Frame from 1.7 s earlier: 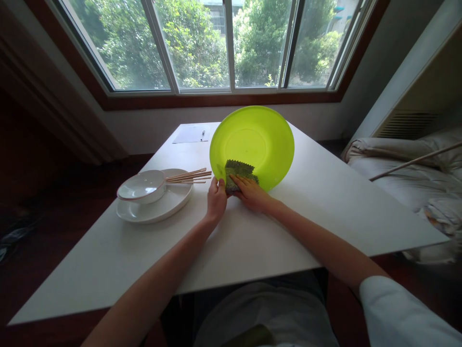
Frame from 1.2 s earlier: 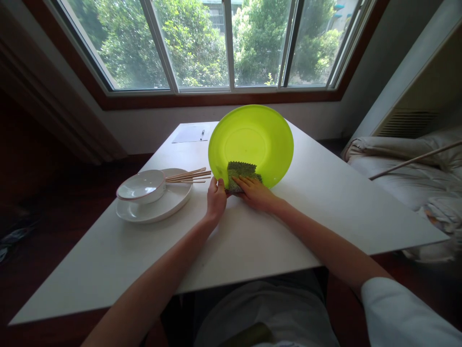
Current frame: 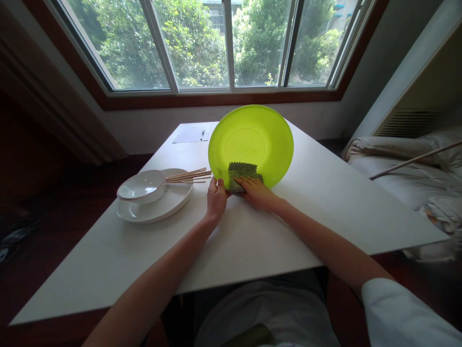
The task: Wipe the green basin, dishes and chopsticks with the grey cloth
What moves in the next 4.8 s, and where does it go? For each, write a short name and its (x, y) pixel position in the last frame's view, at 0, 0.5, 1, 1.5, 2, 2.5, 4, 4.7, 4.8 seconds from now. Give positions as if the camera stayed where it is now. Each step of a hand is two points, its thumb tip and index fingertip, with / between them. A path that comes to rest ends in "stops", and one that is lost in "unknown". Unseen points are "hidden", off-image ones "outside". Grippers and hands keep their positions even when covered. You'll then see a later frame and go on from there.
grey cloth with zigzag edge: (244, 177) (261, 171) (255, 174) (252, 176) (241, 175) (257, 172) (252, 174) (250, 176) (256, 172)
left hand: (221, 178)/(224, 177) (215, 174)/(217, 172) (214, 171)/(209, 166) (236, 186)/(229, 180) (231, 181)/(229, 180) (229, 181)/(228, 181) stops
right hand: (242, 193)/(236, 179) (259, 186)/(252, 176) (254, 190)/(246, 179) (250, 191)/(242, 178) (241, 189)/(233, 176) (255, 187)/(248, 178) (251, 187)/(244, 179) (253, 189)/(243, 181) (258, 186)/(249, 180)

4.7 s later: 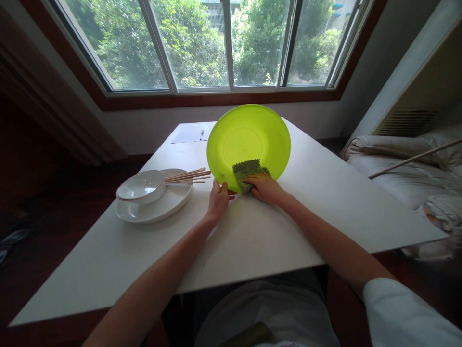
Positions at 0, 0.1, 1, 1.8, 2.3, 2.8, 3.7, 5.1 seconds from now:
left hand: (227, 181)/(226, 180) (227, 181)/(226, 180) (225, 181)/(225, 179) (226, 181)/(226, 179) (226, 181)/(225, 180) (220, 176)/(220, 175) (220, 181)/(212, 168) (224, 179)/(218, 171)
right hand: (253, 188)/(243, 181) (257, 186)/(248, 180) (250, 191)/(237, 181) (247, 190)/(234, 178) (259, 186)/(247, 181) (262, 185)/(251, 179) (256, 188)/(245, 183) (251, 189)/(241, 180)

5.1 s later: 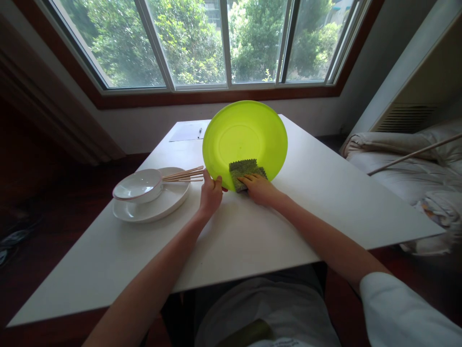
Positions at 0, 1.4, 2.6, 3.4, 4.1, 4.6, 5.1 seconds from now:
grey cloth with zigzag edge: (246, 174) (237, 174) (242, 175) (242, 177) (252, 171) (248, 174) (242, 176)
left hand: (220, 177)/(215, 169) (221, 177)/(216, 170) (220, 177)/(215, 170) (217, 177)/(212, 169) (212, 174)/(205, 162) (207, 171)/(200, 162) (225, 185)/(214, 169)
right hand: (249, 187)/(239, 178) (234, 190)/(231, 177) (236, 189)/(236, 179) (240, 188)/(235, 183) (250, 184)/(246, 182) (246, 187)/(243, 183) (240, 187)/(236, 179)

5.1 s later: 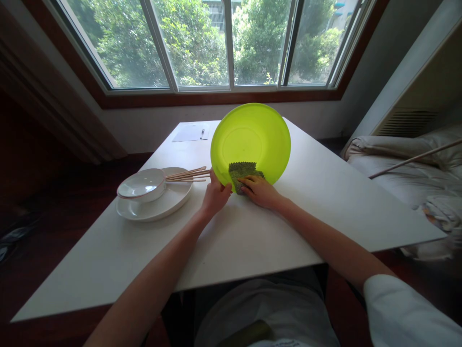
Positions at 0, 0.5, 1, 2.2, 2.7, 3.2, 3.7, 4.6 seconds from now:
grey cloth with zigzag edge: (245, 176) (253, 174) (245, 177) (247, 177) (257, 172) (256, 172) (260, 170) (247, 175)
left hand: (229, 185)/(218, 169) (226, 185)/(219, 171) (226, 184)/(219, 171) (226, 185)/(219, 171) (227, 184)/(220, 171) (225, 184)/(219, 170) (211, 173)/(204, 158) (231, 182)/(224, 174)
right hand: (243, 187)/(239, 180) (253, 186)/(251, 185) (246, 188)/(243, 186) (248, 188)/(245, 185) (255, 185)/(251, 182) (256, 185)/(252, 182) (259, 184)/(256, 181) (247, 186)/(244, 184)

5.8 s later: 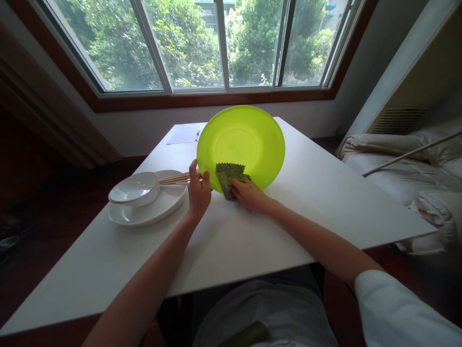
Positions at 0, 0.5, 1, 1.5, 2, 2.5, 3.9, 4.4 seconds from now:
grey cloth with zigzag edge: (232, 179) (257, 170) (230, 180) (257, 169) (231, 181) (247, 177) (253, 173) (239, 177)
left hand: (208, 173)/(199, 160) (209, 172)/(199, 160) (208, 173)/(199, 161) (208, 173)/(199, 160) (209, 173)/(199, 160) (207, 173)/(198, 161) (211, 173)/(204, 163) (232, 188)/(222, 180)
right hand: (233, 190)/(229, 187) (250, 184)/(251, 180) (232, 192)/(228, 192) (252, 182)/(252, 180) (235, 193)/(231, 192) (248, 189)/(247, 186) (252, 185)/(251, 185) (241, 187)/(239, 187)

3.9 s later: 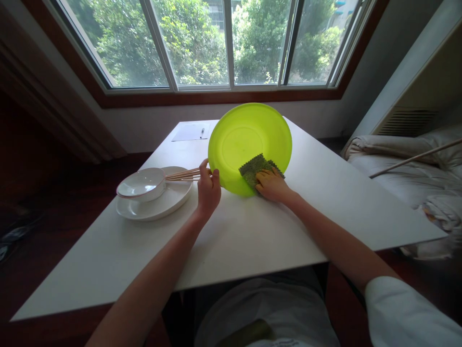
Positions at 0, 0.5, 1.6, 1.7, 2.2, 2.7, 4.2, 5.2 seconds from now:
grey cloth with zigzag edge: (258, 172) (245, 175) (267, 165) (264, 167) (243, 176) (260, 171) (240, 172) (239, 141)
left hand: (218, 170)/(211, 160) (238, 186)/(228, 177) (214, 166)/(207, 154) (215, 166)/(208, 154) (213, 167)/(206, 154) (213, 168)/(206, 154) (217, 170)/(209, 159) (215, 168)/(208, 158)
right hand: (258, 184)/(256, 183) (247, 185)/(245, 185) (260, 181)/(258, 170) (256, 182)/(253, 172) (242, 187)/(235, 177) (253, 185)/(248, 177) (237, 181)/(228, 175) (236, 158)/(228, 146)

